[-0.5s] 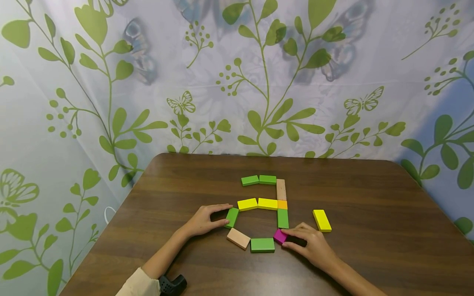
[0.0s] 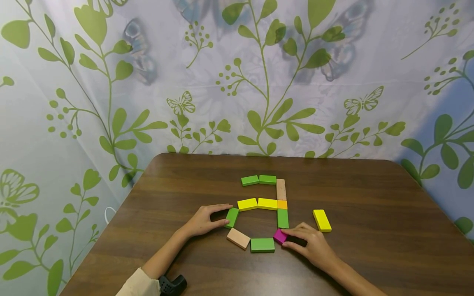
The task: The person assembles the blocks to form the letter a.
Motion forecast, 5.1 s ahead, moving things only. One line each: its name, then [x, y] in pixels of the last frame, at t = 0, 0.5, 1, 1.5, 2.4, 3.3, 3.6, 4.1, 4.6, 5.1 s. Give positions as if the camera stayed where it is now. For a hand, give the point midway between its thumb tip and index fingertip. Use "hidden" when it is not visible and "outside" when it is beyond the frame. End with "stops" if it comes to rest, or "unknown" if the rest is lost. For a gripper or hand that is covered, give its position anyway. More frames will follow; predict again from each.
yellow rectangular block: [321, 220] [321, 220] [321, 220] [321, 220] [321, 220] [322, 220] [310, 234] [307, 243] [301, 241] hidden
right hand: [287, 239] [288, 238] [271, 244] [269, 245] [286, 227] [322, 222] [313, 235] [312, 244] [309, 244] unknown

